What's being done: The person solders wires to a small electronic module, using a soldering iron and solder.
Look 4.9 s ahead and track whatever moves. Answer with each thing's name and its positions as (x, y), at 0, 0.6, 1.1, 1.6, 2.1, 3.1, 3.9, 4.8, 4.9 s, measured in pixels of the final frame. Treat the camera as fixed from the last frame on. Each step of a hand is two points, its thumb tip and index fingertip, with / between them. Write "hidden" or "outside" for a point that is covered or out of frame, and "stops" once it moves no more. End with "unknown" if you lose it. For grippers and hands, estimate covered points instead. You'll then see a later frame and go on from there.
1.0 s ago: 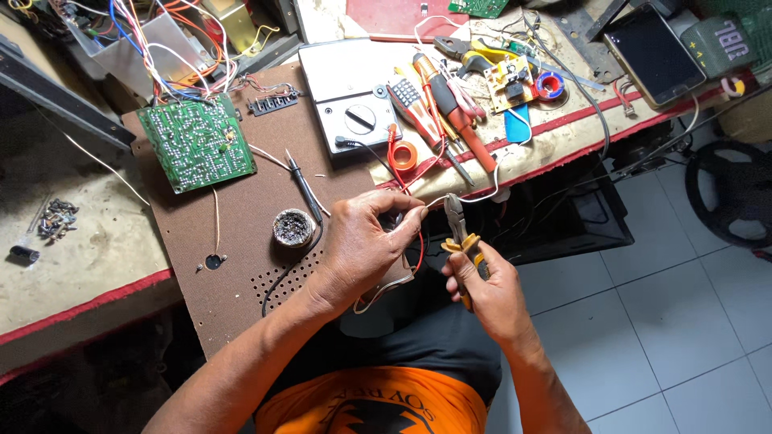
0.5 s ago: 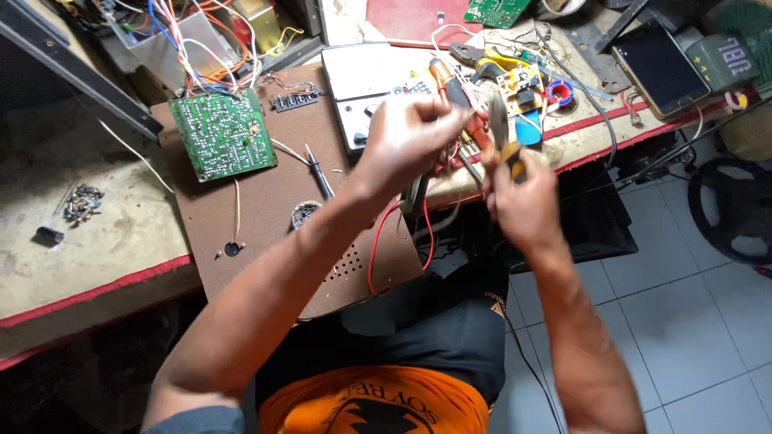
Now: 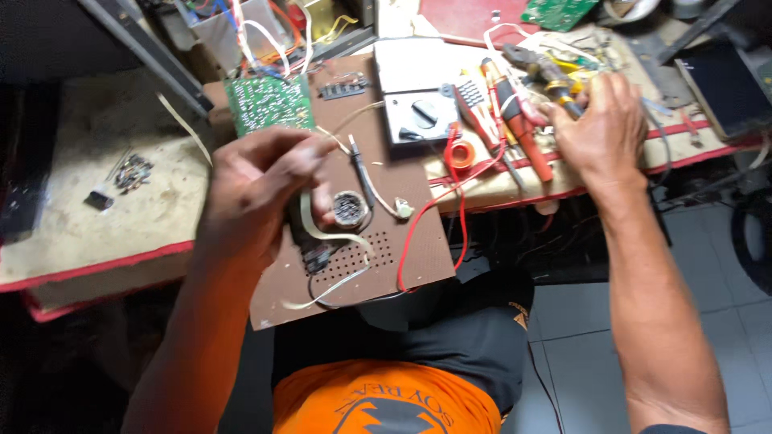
yellow-handled pliers: (557, 87) (532, 108) stops
small green circuit module with black faceplate: (309, 235) (278, 323) (272, 314) (168, 180) (166, 188) stops
white wire lead of the module: (352, 241) (331, 298) (345, 357) (283, 273) (275, 285) (250, 270) (243, 272) stops
left hand: (324, 147)/(337, 150) (314, 306)/(320, 306) (273, 289)/(281, 260) (131, 163)/(112, 139) (142, 180)/(137, 160) (348, 369)/(351, 357) (349, 369)/(352, 362) (348, 380)/(351, 371) (350, 380)/(351, 374)
right hand: (548, 110)/(585, 105) (451, 230)/(445, 214) (465, 322)/(454, 314) (444, 325)/(448, 325) (407, 348)/(417, 342) (379, 367)/(392, 348) (367, 377)/(377, 372) (365, 378)/(385, 383) (365, 385)/(387, 387)

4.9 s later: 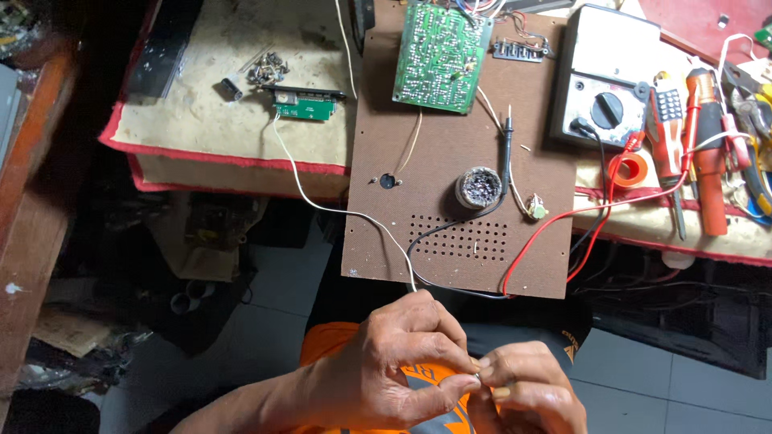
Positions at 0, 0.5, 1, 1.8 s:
left hand: (475, 381)/(475, 374) (457, 378)/(453, 381) (466, 383)/(458, 383) (471, 369)/(479, 367)
right hand: (469, 384)/(498, 398) (447, 393)/(483, 412) (466, 418)/(472, 394) (477, 377)/(507, 404)

